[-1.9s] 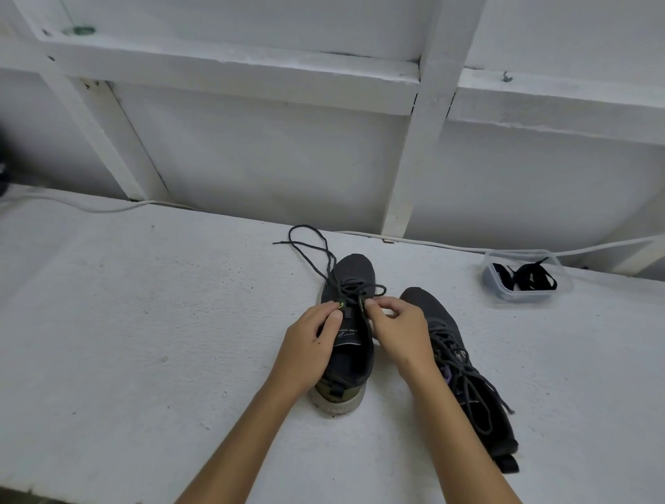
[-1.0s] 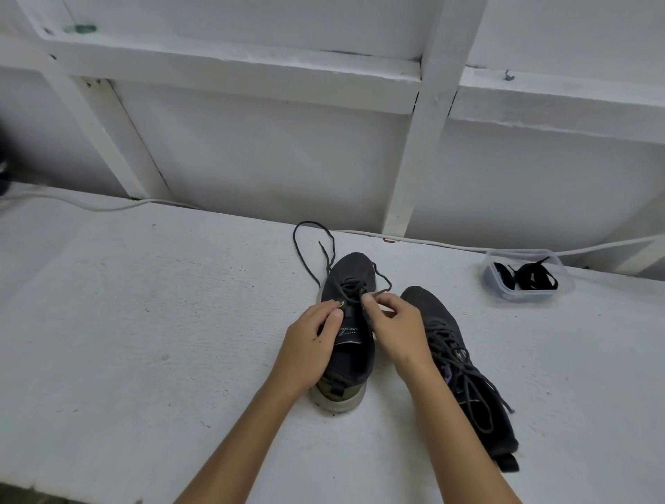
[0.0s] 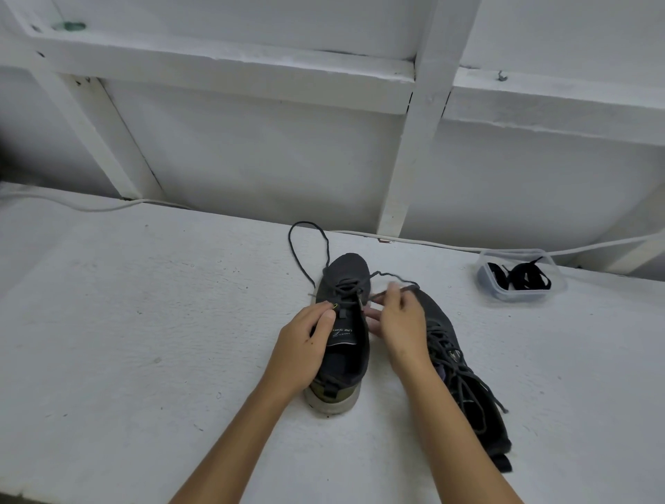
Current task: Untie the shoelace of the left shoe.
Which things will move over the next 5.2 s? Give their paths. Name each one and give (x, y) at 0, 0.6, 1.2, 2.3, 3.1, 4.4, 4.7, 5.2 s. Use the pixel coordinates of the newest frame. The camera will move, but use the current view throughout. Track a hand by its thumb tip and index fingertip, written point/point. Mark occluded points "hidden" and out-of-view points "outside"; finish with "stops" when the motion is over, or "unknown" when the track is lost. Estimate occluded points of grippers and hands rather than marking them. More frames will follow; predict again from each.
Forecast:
dark grey shoelace: (355, 285) (360, 286) (351, 285) (345, 283) (341, 280) (323, 271) (324, 269) (313, 267)
left hand: (330, 312)/(337, 302) (329, 311)/(336, 301) (336, 295)/(339, 294) (324, 282)/(323, 284) (333, 293)/(333, 291) (330, 288)/(333, 290) (332, 292)/(332, 289) (305, 275)/(313, 282)
right hand: (391, 282)/(377, 296) (401, 285)/(390, 295) (360, 310)/(359, 293) (364, 310)/(357, 296) stops

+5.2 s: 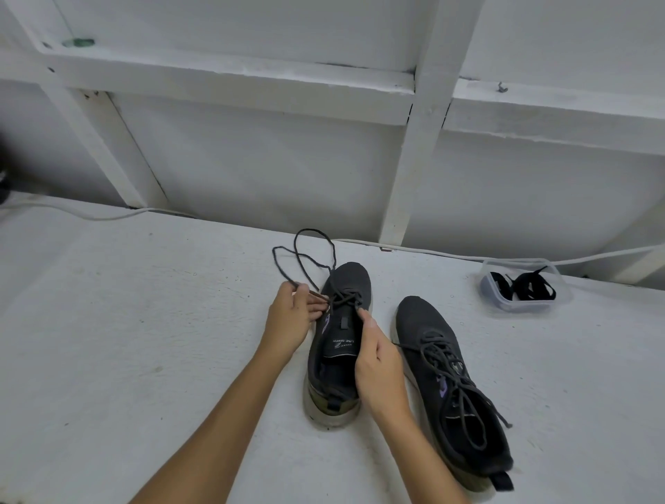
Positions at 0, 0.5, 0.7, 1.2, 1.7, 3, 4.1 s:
left hand: (306, 285)/(314, 291) (320, 290)/(322, 295) (318, 289)/(323, 296) (328, 300)/(333, 300) (315, 292)/(322, 298) (330, 312)/(336, 302) (323, 310)/(326, 298)
right hand: (369, 322)/(359, 305) (369, 322)/(359, 304) (368, 322)/(357, 305) (365, 320)/(356, 305) (363, 316)/(355, 305) (357, 301)/(357, 301) (375, 289)/(369, 292)

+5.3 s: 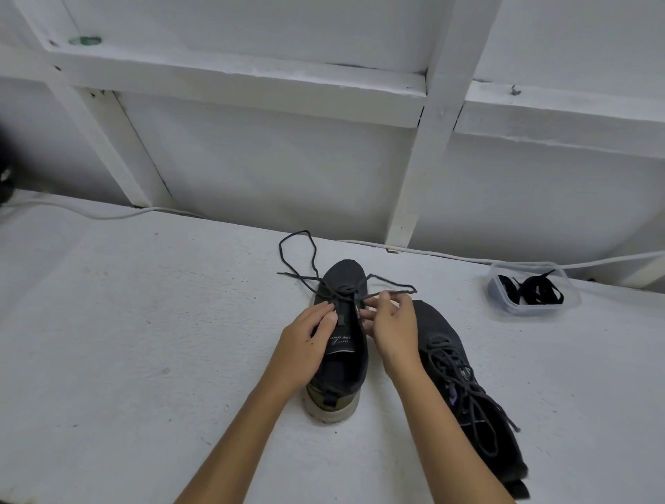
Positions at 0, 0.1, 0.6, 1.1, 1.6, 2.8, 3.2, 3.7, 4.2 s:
dark grey shoelace: (341, 290) (342, 289) (346, 290) (354, 291) (359, 289) (359, 282) stops
left hand: (332, 314)/(335, 301) (332, 314)/(334, 301) (332, 314)/(335, 300) (331, 313)/(335, 300) (332, 313)/(337, 301) (332, 297)/(330, 291) (330, 283)/(325, 285) (328, 298)/(330, 293) (322, 281)/(324, 285)
right hand: (384, 290)/(379, 293) (361, 297)/(358, 301) (370, 292)/(366, 302) (389, 288)/(383, 291) (362, 299)/(359, 299) (358, 309)/(360, 291) (357, 310)/(356, 294) (359, 309)/(358, 295) (350, 317)/(358, 297)

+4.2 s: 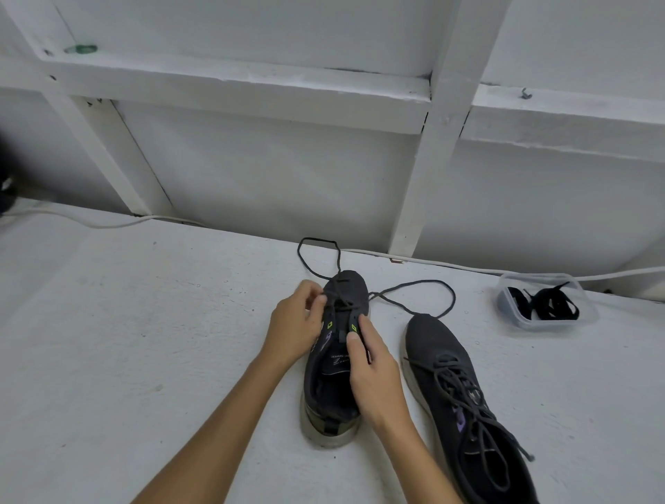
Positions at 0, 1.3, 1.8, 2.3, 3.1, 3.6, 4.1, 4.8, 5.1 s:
dark grey shoelace: (359, 297) (339, 292) (338, 292) (335, 289) (322, 281) (321, 282) (323, 280) (316, 277) (313, 276)
left hand: (322, 295)/(324, 298) (317, 295)/(320, 301) (317, 293)/(319, 295) (334, 312)/(333, 300) (299, 284)/(305, 292) (300, 290)/(306, 294) (324, 302)/(325, 298) (321, 302)/(322, 300) (306, 294)/(314, 299)

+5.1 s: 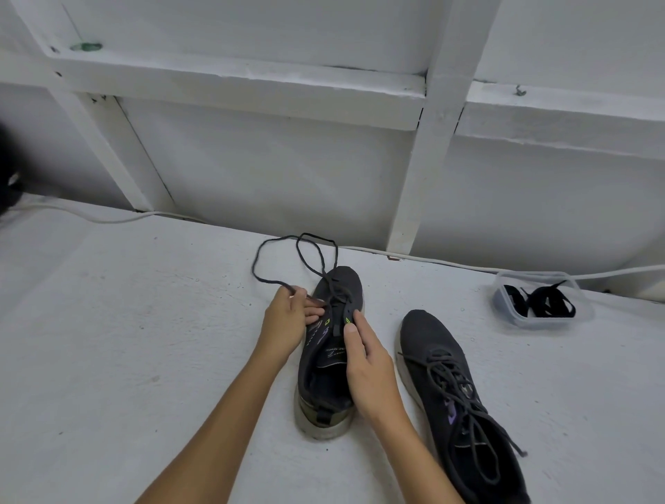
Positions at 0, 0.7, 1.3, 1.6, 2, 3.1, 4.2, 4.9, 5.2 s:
dark grey shoelace: (310, 270) (312, 270) (310, 265) (315, 265) (324, 263) (367, 273) (384, 273) (390, 274) (392, 270)
left hand: (302, 289)/(309, 294) (329, 314)/(327, 301) (328, 322)/(324, 295) (327, 322)/(322, 294) (329, 322)/(322, 295) (325, 323)/(323, 296) (322, 320)/(323, 297) (325, 320)/(324, 297) (329, 317)/(325, 294)
right hand: (348, 325)/(354, 307) (349, 299)/(350, 293) (351, 295)/(351, 300) (347, 291)/(348, 296) (346, 297)/(343, 299) (350, 285)/(350, 294) (383, 283)/(370, 291) (369, 286)/(364, 292) (374, 289)/(364, 285)

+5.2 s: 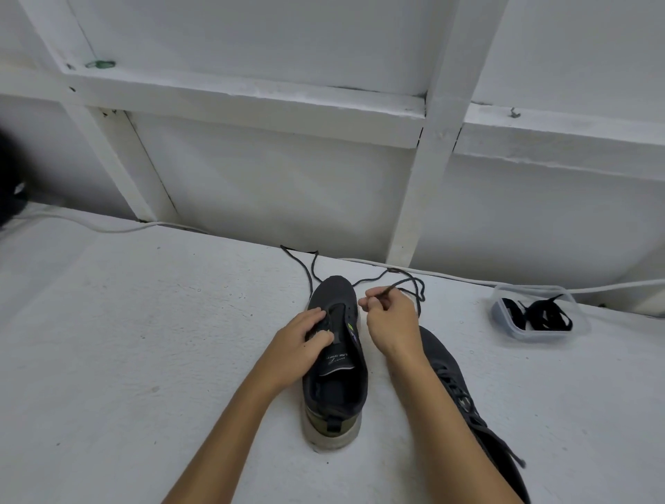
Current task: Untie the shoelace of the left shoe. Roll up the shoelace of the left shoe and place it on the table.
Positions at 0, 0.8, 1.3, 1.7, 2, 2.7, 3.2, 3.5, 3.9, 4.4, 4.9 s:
dark grey shoelace: (393, 283) (499, 298) (457, 313) (540, 257) (524, 295) (524, 247) (498, 284) (476, 315) (496, 251) (501, 274) (460, 337)
black sneaker: (336, 364) (349, 369) stops
left hand: (331, 328)/(327, 305) (469, 313)/(474, 328) (469, 243)/(444, 268) (490, 331)/(482, 354) (478, 192)/(474, 218) (478, 289)/(485, 309) (473, 265)/(486, 286) (484, 323)/(465, 344) (473, 337)/(462, 358) (460, 285)/(464, 310) (476, 301)/(475, 297)
right hand: (375, 301)/(365, 297) (519, 292)/(499, 276) (464, 331)/(434, 341) (547, 206)/(524, 211) (545, 267)/(496, 309) (571, 211)/(493, 223) (653, 211)/(460, 269) (545, 247)/(420, 305) (632, 200)/(452, 233) (654, 216)/(467, 255) (530, 271)/(415, 322)

